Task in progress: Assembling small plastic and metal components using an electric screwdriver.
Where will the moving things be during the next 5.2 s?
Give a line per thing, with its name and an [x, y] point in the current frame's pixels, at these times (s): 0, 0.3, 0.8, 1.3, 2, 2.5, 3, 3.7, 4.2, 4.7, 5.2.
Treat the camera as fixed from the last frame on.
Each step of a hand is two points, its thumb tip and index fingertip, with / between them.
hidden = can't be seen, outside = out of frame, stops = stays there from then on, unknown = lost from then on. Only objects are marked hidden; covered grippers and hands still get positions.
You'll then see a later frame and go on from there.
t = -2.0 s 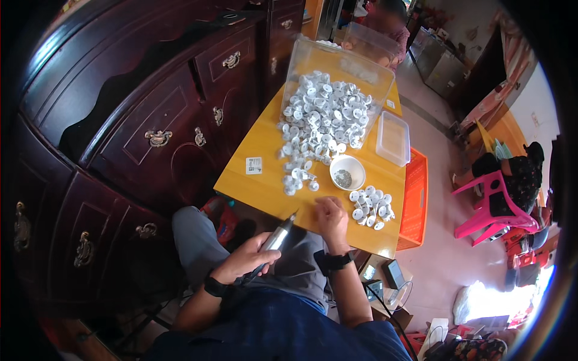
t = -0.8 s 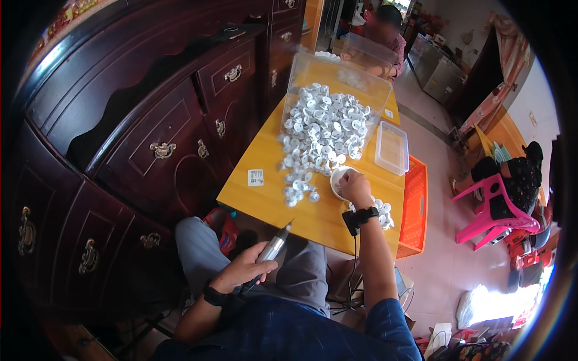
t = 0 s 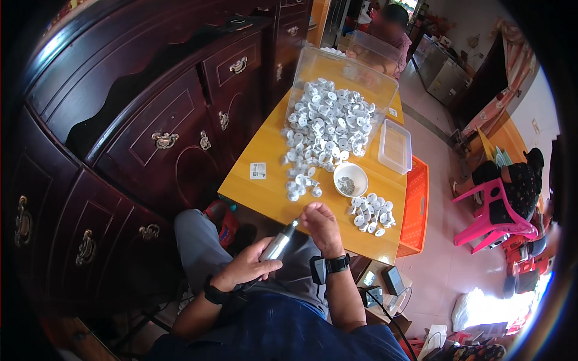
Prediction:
silver electric screwdriver: [276, 246] [276, 247] [274, 247] [264, 239] [268, 241] [270, 242] stops
round white plastic part: [293, 196] [293, 196] [293, 196] hidden hidden [302, 212] [304, 208] [304, 209] [301, 211] stops
left hand: [282, 264]/[283, 242] [282, 264]/[283, 243] [279, 263]/[282, 244] [270, 256]/[270, 236] unknown
right hand: [310, 209]/[310, 206] [306, 210]/[305, 208] [302, 209]/[303, 203] [290, 208]/[291, 197] [291, 228]/[291, 213] [303, 211]/[299, 205] [300, 206]/[300, 204] [301, 210]/[301, 201] [298, 211]/[298, 204] stops

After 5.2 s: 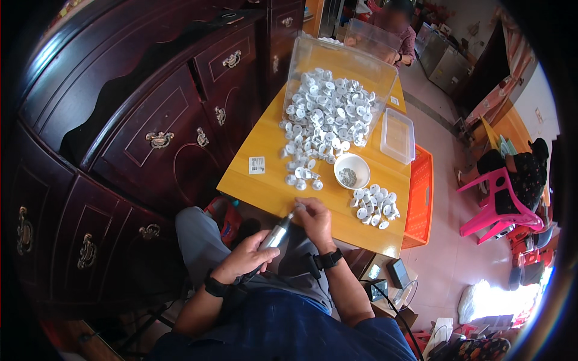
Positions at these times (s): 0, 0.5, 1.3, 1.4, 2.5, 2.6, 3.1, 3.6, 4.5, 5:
round white plastic part: [299, 208] [300, 208] [343, 213] stops
right hand: [298, 208]/[297, 200] [297, 208]/[298, 200] [361, 196]/[366, 183] [360, 190]/[364, 178] [351, 164]/[353, 168] [348, 170]/[348, 174] [306, 198]/[306, 197] [300, 201]/[299, 201] [313, 192]/[314, 181] [299, 199]/[289, 201]

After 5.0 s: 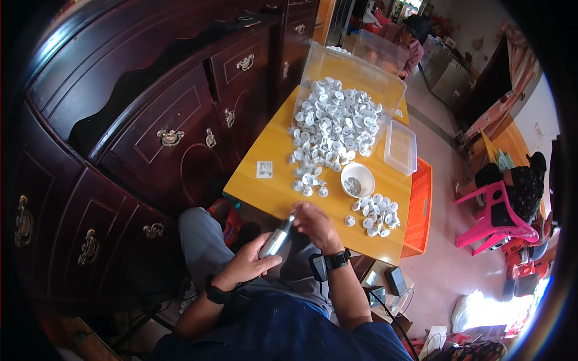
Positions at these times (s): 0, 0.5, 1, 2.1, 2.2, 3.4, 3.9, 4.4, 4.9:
round white plastic part: [323, 191] [323, 191] [323, 191] [323, 191] [323, 191] [325, 202] [316, 209] [312, 212] [311, 213]
right hand: [305, 205]/[295, 207] [305, 208]/[302, 205] [307, 207]/[304, 204] [308, 208]/[307, 201] [310, 206]/[309, 199] [333, 201]/[327, 194] [313, 209]/[312, 201] [308, 212]/[307, 206] [308, 212]/[306, 207]

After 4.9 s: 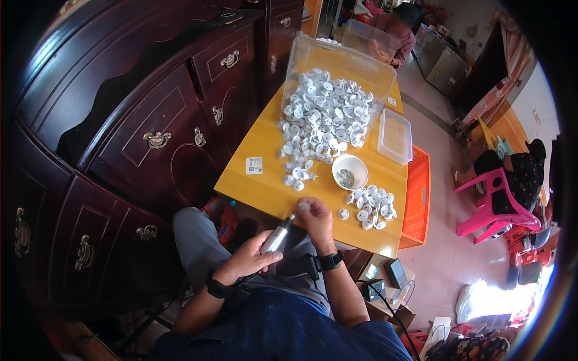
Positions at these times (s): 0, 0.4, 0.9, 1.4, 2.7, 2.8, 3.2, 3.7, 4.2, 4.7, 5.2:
silver electric screwdriver: [275, 240] [274, 240] [273, 240] [274, 240] [269, 244] [269, 243] [271, 242] [268, 242] [262, 239] [266, 243] [266, 251]
right hand: [300, 206]/[299, 201] [299, 207]/[297, 202] [298, 209]/[296, 205] [297, 209]/[296, 205] [345, 173]/[346, 171] [344, 173]/[346, 171] [346, 167]/[347, 167] [306, 198]/[304, 197] [307, 192]/[306, 192] [296, 204]/[293, 205] [298, 211]/[297, 207]

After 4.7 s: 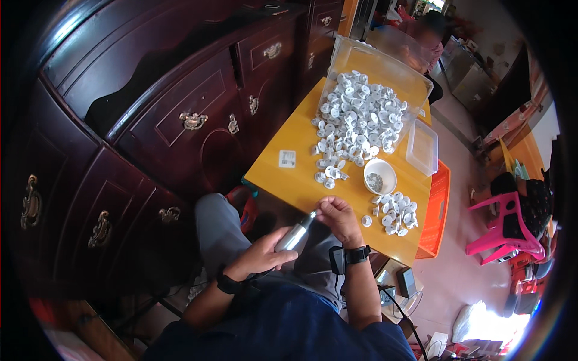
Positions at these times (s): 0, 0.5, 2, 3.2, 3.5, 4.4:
silver electric screwdriver: [292, 238] [291, 246] [268, 227] [297, 233] stops
round white plastic part: [329, 183] [329, 183] [328, 188] [334, 199] [334, 197] [332, 203]
left hand: [297, 255]/[298, 233] [296, 262]/[299, 240] [274, 245]/[273, 220] [303, 251]/[301, 225] stops
right hand: [324, 202]/[321, 203] [326, 209]/[325, 205] [326, 191]/[328, 186] [332, 199]/[334, 194] [331, 199]/[334, 191] [328, 202]/[326, 197]

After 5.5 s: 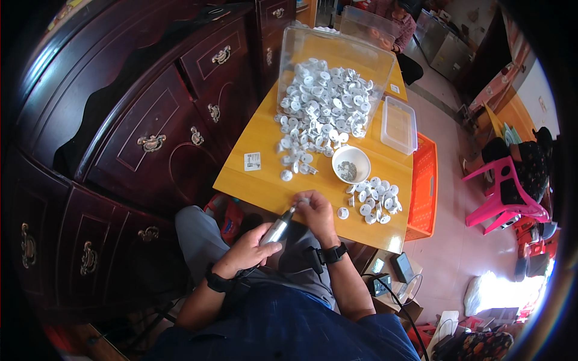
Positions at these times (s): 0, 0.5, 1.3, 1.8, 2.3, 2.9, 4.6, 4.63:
left hand: [280, 246]/[281, 228] [282, 246]/[283, 232] [278, 252]/[279, 234] [273, 252]/[276, 235] [274, 252]/[276, 235] [276, 253]/[277, 232] [271, 253]/[272, 231] [270, 253]/[271, 231]
right hand: [299, 201]/[296, 197] [302, 199]/[300, 195] [352, 177]/[351, 170] [342, 165]/[347, 163] [341, 159]/[345, 161] [339, 162]/[340, 159] [305, 183]/[310, 171] [307, 182]/[314, 169]

